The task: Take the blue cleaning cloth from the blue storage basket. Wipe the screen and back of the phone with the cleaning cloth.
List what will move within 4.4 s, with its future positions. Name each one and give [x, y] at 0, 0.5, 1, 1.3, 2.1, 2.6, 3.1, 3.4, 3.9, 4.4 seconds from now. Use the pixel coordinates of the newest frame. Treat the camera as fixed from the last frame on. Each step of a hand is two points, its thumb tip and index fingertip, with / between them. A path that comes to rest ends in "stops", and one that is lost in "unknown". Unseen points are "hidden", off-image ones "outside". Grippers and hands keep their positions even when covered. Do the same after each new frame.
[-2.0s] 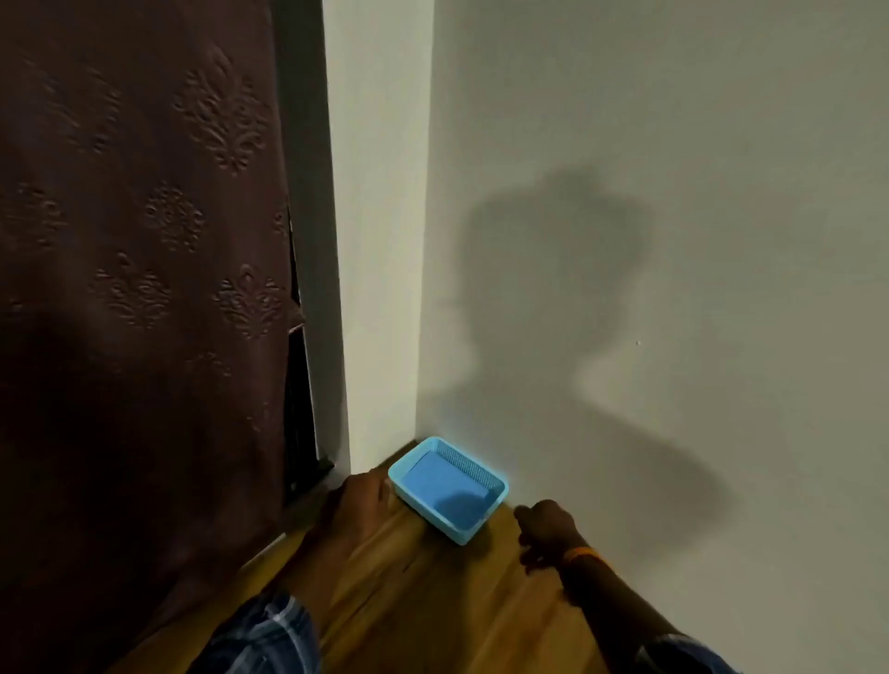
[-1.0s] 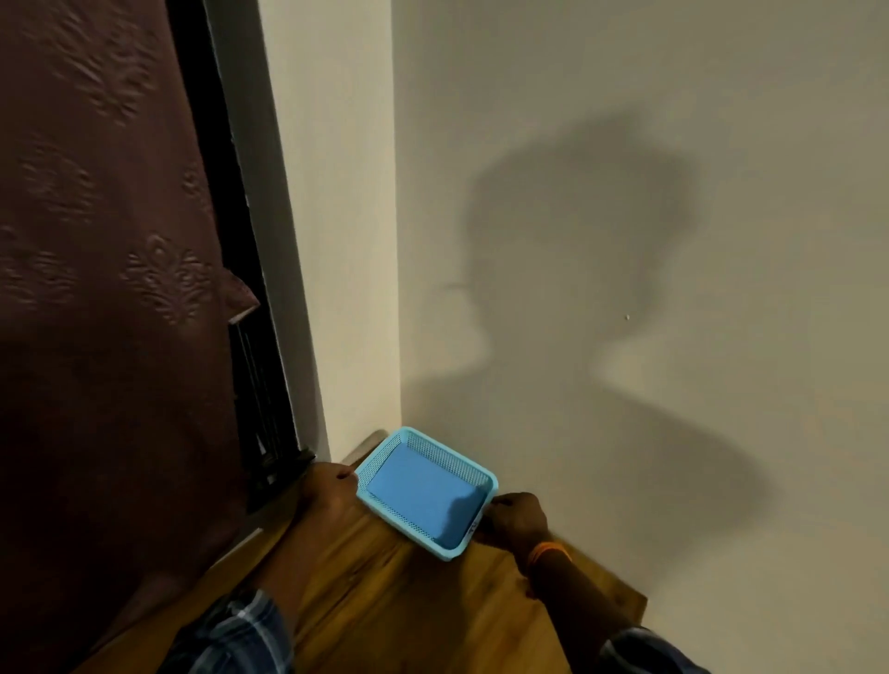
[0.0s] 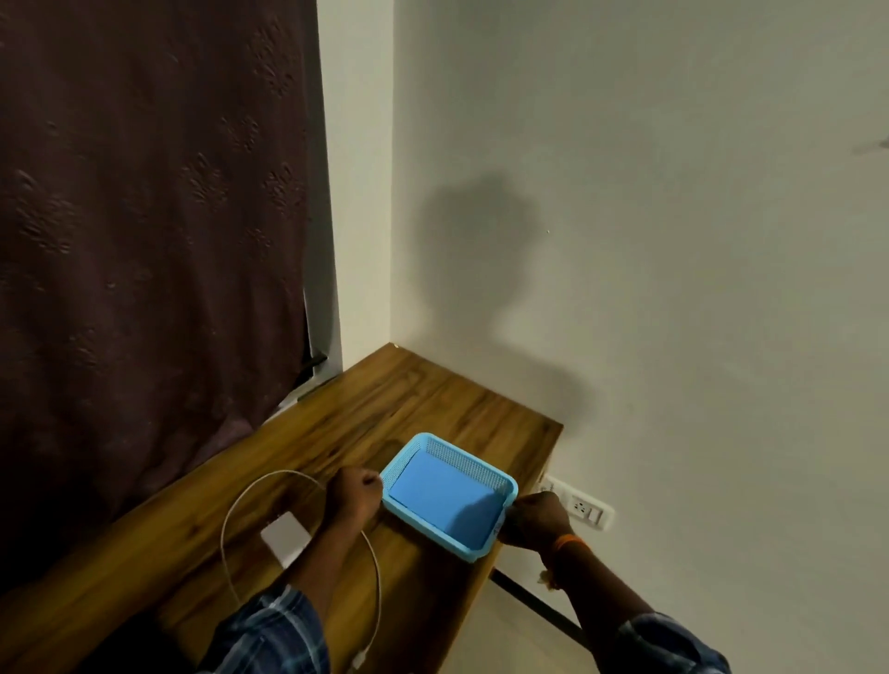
blue plastic basket: [447, 496] [449, 515] [441, 506] stops
blue cleaning cloth: [446, 499] [445, 518] [454, 527] [447, 526] [442, 478] [427, 346] [422, 237] [325, 302] [170, 565] [213, 650]
black smartphone: [136, 649] [136, 649] [136, 649] [136, 649] [136, 649] [136, 649] [136, 649] [136, 649] [136, 649] outside
left hand: [374, 485]/[385, 490] [388, 473]/[389, 468] [446, 479]/[449, 480] [434, 490]/[444, 480] [429, 474]/[446, 465] [386, 293]/[400, 266] [357, 169]/[371, 160] [245, 253]/[253, 217] [90, 566]/[85, 518] [139, 658]/[120, 609]
right hand: [501, 520]/[502, 522] [511, 506]/[506, 506] [475, 494]/[471, 484] [464, 491]/[464, 494] [449, 478]/[445, 470] [433, 317]/[420, 309] [423, 198]/[403, 182] [344, 264]/[329, 251] [186, 526]/[183, 511] [227, 613]/[221, 566]

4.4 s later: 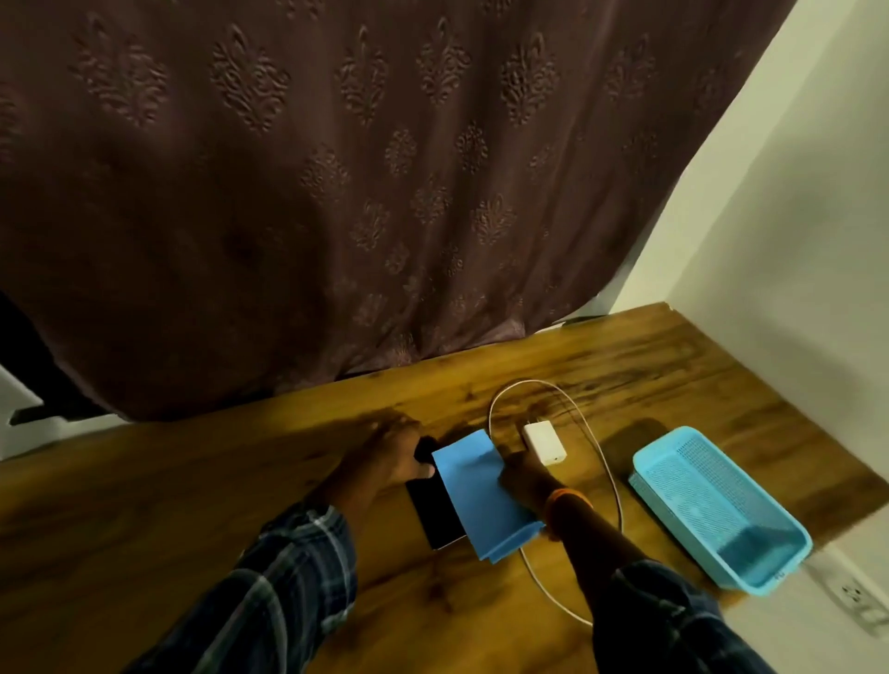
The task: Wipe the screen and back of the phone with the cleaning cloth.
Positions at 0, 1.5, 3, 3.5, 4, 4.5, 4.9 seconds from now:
blue cleaning cloth: [483, 496] outside outside outside outside outside outside
black smartphone: [435, 500] [798, 74] outside outside outside outside outside
left hand: [434, 469]/[422, 427] outside outside outside outside outside outside
right hand: [501, 476]/[498, 436] outside outside outside outside outside outside

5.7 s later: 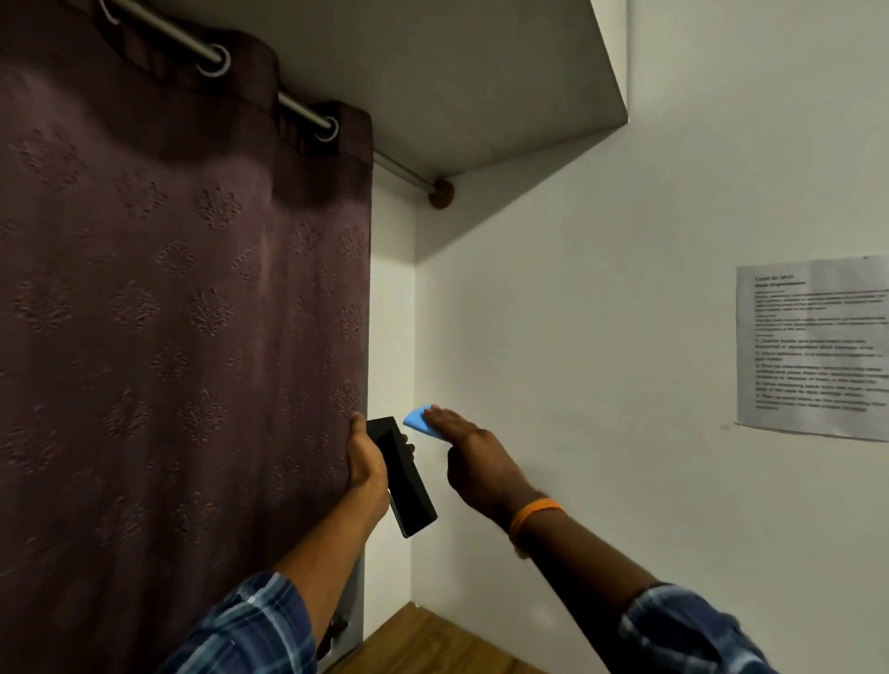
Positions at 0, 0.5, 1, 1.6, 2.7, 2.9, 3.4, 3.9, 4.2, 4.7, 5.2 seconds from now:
blue cleaning cloth: [422, 422] [393, 427] [400, 463] [417, 490] [381, 497] [387, 508] [412, 449] [406, 524] [433, 552] [457, 520] [363, 445]
black smartphone: [403, 477] [407, 500] [381, 469] [372, 470] [341, 472] [349, 479] [367, 503] [359, 500] [350, 495] [366, 509] [377, 524]
left hand: [362, 413]/[405, 433] [366, 423]/[402, 428] [340, 416]/[383, 432] [327, 415]/[373, 428] [302, 422]/[351, 438] [307, 427]/[357, 445] [364, 435]/[383, 457] [342, 429]/[360, 457] [330, 431]/[329, 452] [376, 479]/[369, 479] [372, 473]/[378, 449]
right hand: [467, 452]/[432, 407] [399, 465]/[384, 424] [428, 506]/[388, 461] [463, 503]/[420, 472] [423, 529]/[368, 497] [434, 532]/[381, 506] [427, 459]/[399, 418] [408, 502]/[372, 463] [439, 533]/[397, 511] [468, 502]/[429, 479] [381, 472]/[364, 434]

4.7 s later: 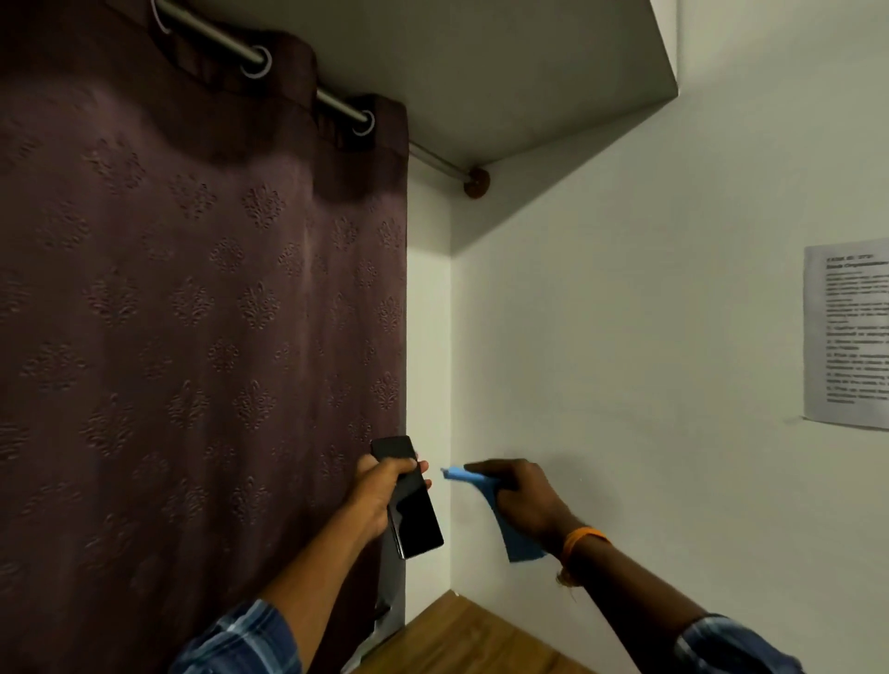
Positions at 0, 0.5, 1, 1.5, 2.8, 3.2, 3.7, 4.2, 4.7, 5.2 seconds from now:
blue cleaning cloth: [500, 511] [405, 434] [424, 436] [434, 441] [484, 512] [443, 461] [443, 471] [489, 455] [436, 442] [475, 528]
black smartphone: [408, 497] [420, 512] [415, 507] [418, 512] [414, 499] [405, 479] [392, 483] [420, 493] [440, 512] [415, 492]
left hand: [418, 468]/[411, 468] [414, 462]/[419, 439] [432, 465]/[419, 447] [416, 429]/[433, 452] [413, 449]/[407, 450] [370, 445]/[394, 459] [375, 462]/[405, 463] [385, 442]/[413, 460] [432, 447]/[437, 458] [388, 430]/[389, 445]
right hand: [511, 493]/[471, 469] [423, 461]/[407, 424] [462, 464]/[428, 425] [475, 467]/[436, 425] [497, 557]/[460, 527] [491, 519]/[442, 462] [482, 510]/[427, 477] [533, 517]/[495, 452] [470, 483]/[444, 430] [510, 551]/[472, 517]

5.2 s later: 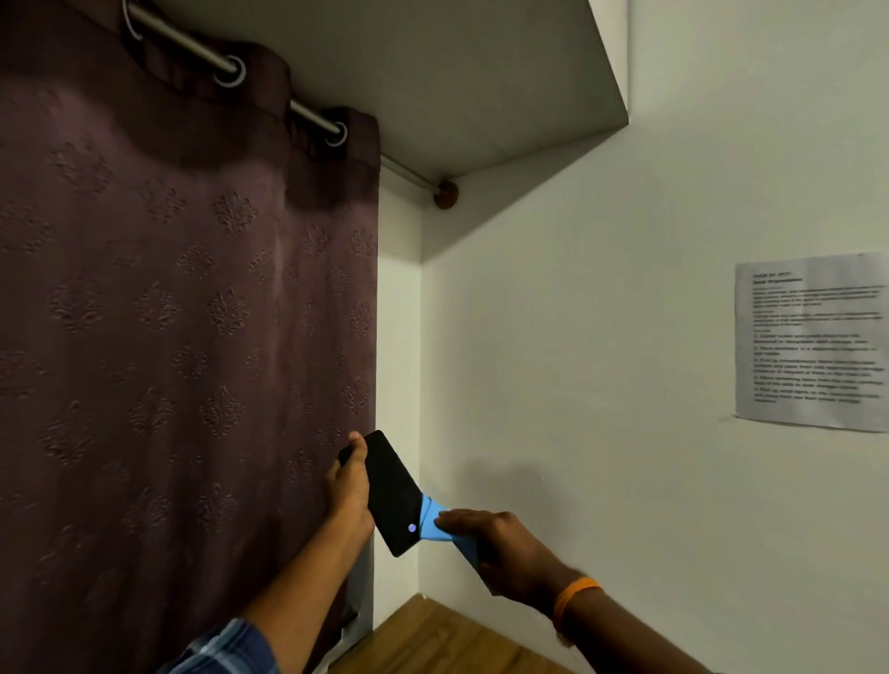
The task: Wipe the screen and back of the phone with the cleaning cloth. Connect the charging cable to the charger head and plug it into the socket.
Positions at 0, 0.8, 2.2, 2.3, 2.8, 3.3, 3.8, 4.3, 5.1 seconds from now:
blue cleaning cloth: [444, 525] [392, 424] [386, 540] [364, 567] outside outside outside outside outside
black smartphone: [388, 493] [410, 497] [336, 557] [303, 588] outside outside outside outside outside
left hand: [361, 433]/[362, 449] [381, 439]/[407, 430] [314, 485]/[326, 502] [288, 511]/[296, 528] outside outside outside outside outside
right hand: [477, 545]/[442, 515] [421, 454]/[397, 411] [393, 521]/[394, 506] [367, 545]/[372, 539] outside outside outside outside outside

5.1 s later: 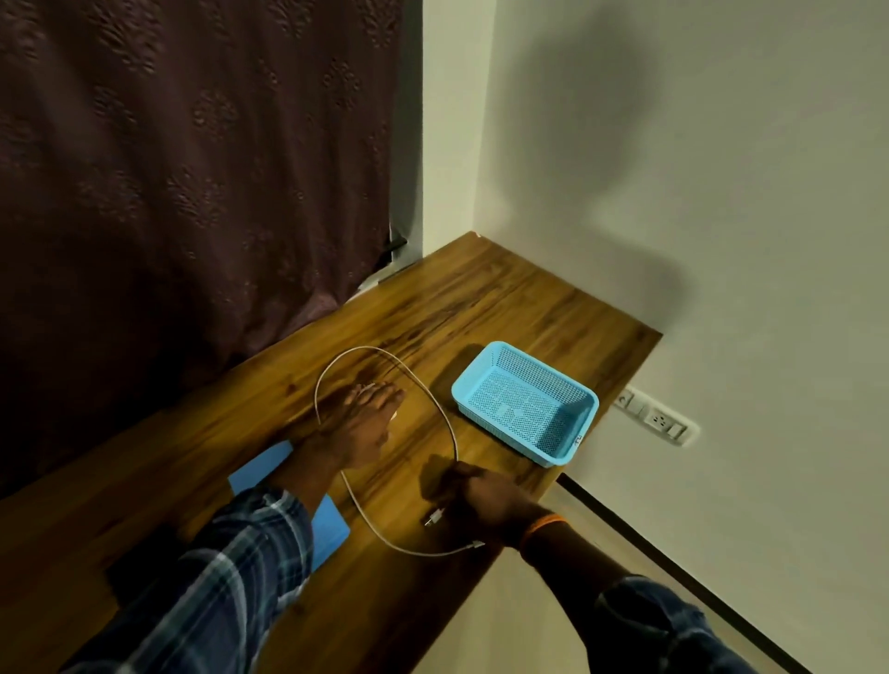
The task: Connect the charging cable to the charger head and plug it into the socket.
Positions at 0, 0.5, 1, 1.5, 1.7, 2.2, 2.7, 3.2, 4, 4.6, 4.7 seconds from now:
white charger head: [390, 414] [376, 416] [319, 232] outside outside outside outside outside outside outside outside
white charging cable: [357, 347] [362, 349] [335, 379] [502, 184] [520, 170] [442, 146] [455, 156] [493, 159] [585, 206] [719, 291] [760, 318]
left hand: [388, 433]/[401, 386] [349, 429]/[378, 390] [321, 256]/[316, 203] outside outside outside outside outside outside outside outside
right hand: [448, 507]/[437, 488] [452, 488]/[439, 469] [415, 282]/[399, 272] outside outside outside outside outside unknown

